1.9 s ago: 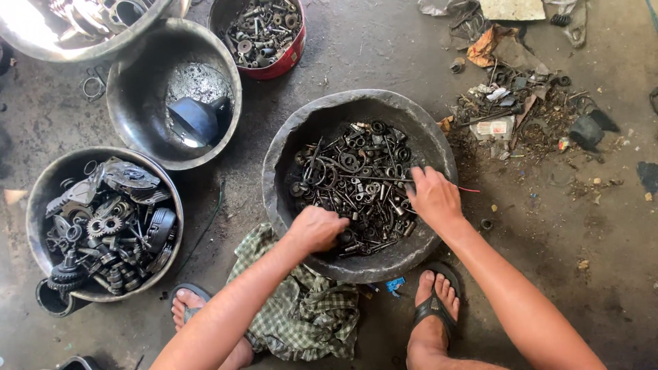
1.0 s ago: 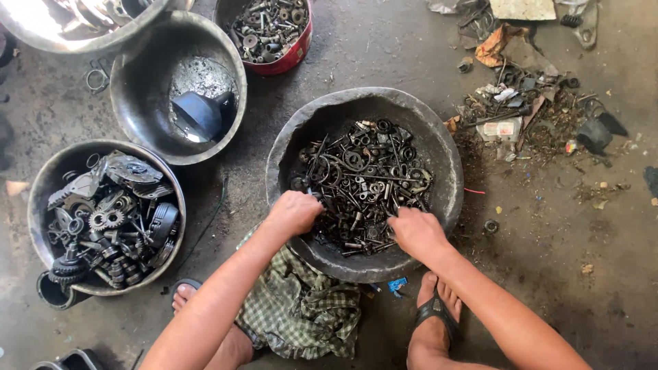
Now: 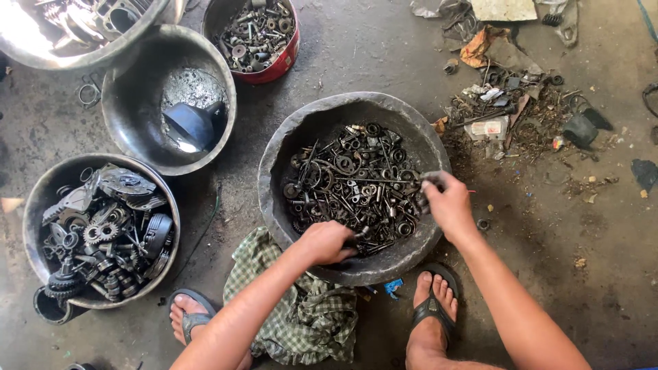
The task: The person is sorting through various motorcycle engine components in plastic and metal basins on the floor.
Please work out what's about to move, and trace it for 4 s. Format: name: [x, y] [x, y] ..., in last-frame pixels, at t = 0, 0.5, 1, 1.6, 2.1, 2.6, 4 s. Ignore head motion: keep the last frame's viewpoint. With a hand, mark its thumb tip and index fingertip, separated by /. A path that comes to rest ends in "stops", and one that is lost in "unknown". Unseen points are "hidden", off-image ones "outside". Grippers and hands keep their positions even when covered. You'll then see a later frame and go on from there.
bunch of dark coil springs: [356, 238] [358, 226] [357, 220] [367, 234] [353, 221] hidden hidden
left hand: [348, 259]/[345, 249] [361, 205]/[367, 217] [349, 200]/[362, 209] [365, 216]/[374, 219] [350, 203]/[355, 207] [102, 18]/[134, 29] [379, 198]/[378, 189]
right hand: [427, 185]/[424, 179] [380, 175]/[382, 171] [382, 192]/[383, 189] [378, 171]/[379, 164] [395, 193]/[398, 186] [396, 201]/[399, 193] [407, 196]/[401, 190]

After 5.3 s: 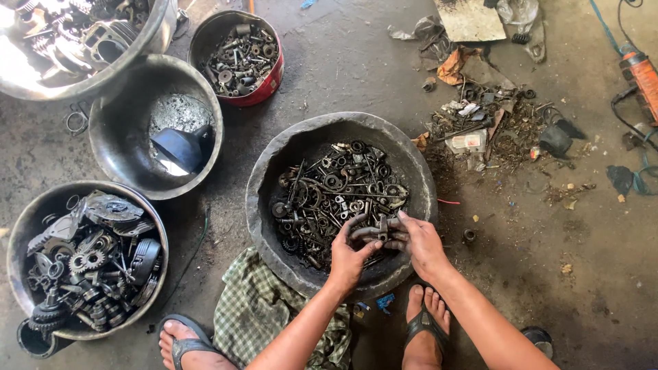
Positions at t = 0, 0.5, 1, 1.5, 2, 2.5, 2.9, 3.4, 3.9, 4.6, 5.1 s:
metal gear shift fork: [378, 232] [376, 230] [327, 192] hidden hidden hidden hidden hidden hidden hidden hidden
left hand: [380, 245]/[364, 215] [379, 243]/[361, 213] [332, 198]/[325, 194] [242, 150]/[236, 142] [312, 227]/[302, 204] [360, 248]/[363, 226] [313, 241]/[316, 240] [285, 196]/[287, 198] [327, 238]/[332, 239] [306, 234]/[317, 229] [289, 198]/[288, 200]
right hand: [399, 211]/[389, 221] [393, 213]/[385, 223] [396, 221]/[383, 227] [377, 224]/[381, 224] [379, 230]/[376, 230] [377, 236]/[375, 226] [356, 254]/[340, 246] [381, 196]/[373, 180] [376, 246]/[359, 230] [383, 191]/[373, 179] [369, 187]/[368, 160]

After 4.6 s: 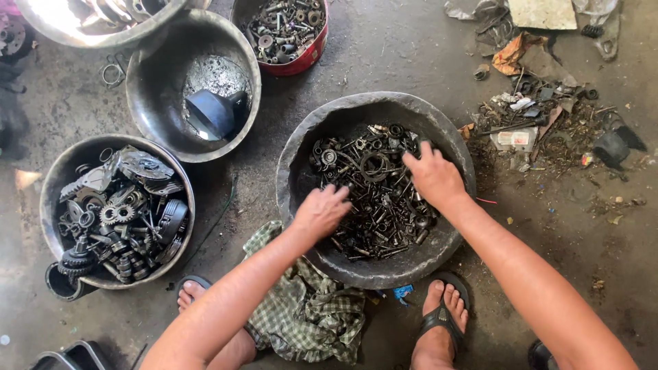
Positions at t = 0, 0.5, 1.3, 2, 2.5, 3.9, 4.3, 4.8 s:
left hand: [332, 210]/[343, 206] [322, 172]/[320, 174] [321, 181]/[320, 183] [344, 241]/[345, 230] [372, 227]/[374, 213] [360, 252]/[360, 243] [361, 253]/[354, 243] [380, 214]/[384, 201]
right hand: [419, 175]/[410, 161] [408, 170]/[411, 140] [425, 184]/[415, 178] [389, 242]/[388, 229] [397, 230]/[394, 218] [415, 239]/[410, 228] [423, 231]/[418, 226] [426, 240]/[425, 221]

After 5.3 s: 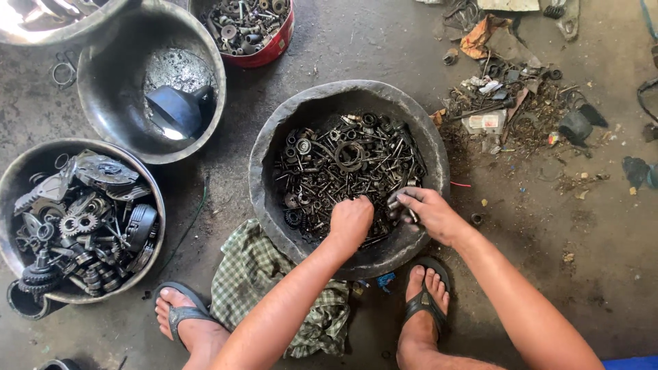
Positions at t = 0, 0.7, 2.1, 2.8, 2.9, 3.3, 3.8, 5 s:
bunch of short steel pins: [397, 205] [400, 216] [409, 208] [396, 210] [400, 210] [400, 207] [411, 205] hidden
large dark metal ring: [350, 155] [350, 155] [286, 193] hidden hidden hidden hidden [352, 233]
left hand: [361, 207]/[362, 208] [377, 216]/[365, 214] [328, 215]/[333, 209] [319, 163]/[324, 158] [317, 165]/[321, 163] [341, 182]/[343, 173] [344, 201]/[342, 187] [327, 211]/[327, 212]
right hand: [398, 199]/[391, 199] [395, 192]/[388, 201] [409, 199]/[400, 191] [386, 196]/[386, 199] [400, 186]/[394, 196] [393, 192]/[395, 192] [400, 189]/[403, 189] [372, 244]/[362, 238]

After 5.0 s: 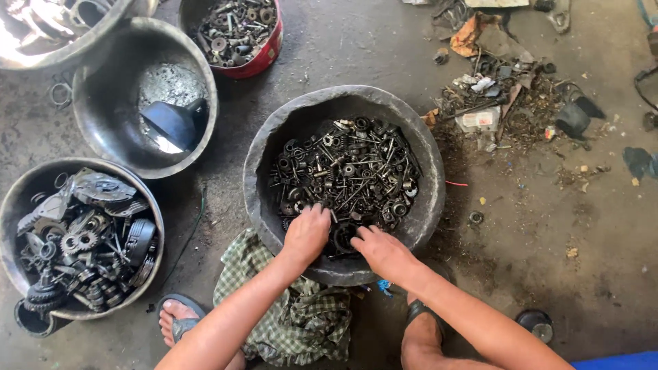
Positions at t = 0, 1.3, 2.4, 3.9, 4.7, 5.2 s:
left hand: [323, 218]/[323, 219] [323, 205]/[323, 204] [315, 185]/[315, 182] [295, 188]/[296, 189] [312, 164]/[312, 160] [330, 182]/[329, 177]
right hand: [369, 249]/[359, 243] [399, 202]/[394, 201] [369, 247]/[366, 242] [348, 205]/[352, 192] [395, 221]/[394, 204] [402, 208]/[402, 194]

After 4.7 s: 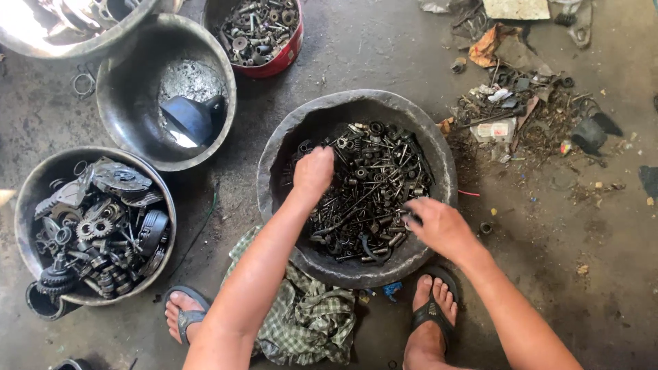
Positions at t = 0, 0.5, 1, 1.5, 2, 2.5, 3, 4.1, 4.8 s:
left hand: [325, 164]/[326, 159] [344, 182]/[343, 177] [396, 254]/[398, 251] [389, 254]/[388, 253] [366, 237]/[368, 229] [322, 196]/[327, 191] [359, 213]/[357, 202] [313, 186]/[307, 158] [366, 223]/[368, 214]
right hand: [407, 224]/[407, 208] [414, 212]/[414, 199] [422, 211]/[420, 203] [414, 224]/[411, 211] [416, 214]/[425, 191] [410, 224]/[403, 211] [409, 177]/[414, 162] [419, 175]/[419, 169] [415, 199]/[414, 190]

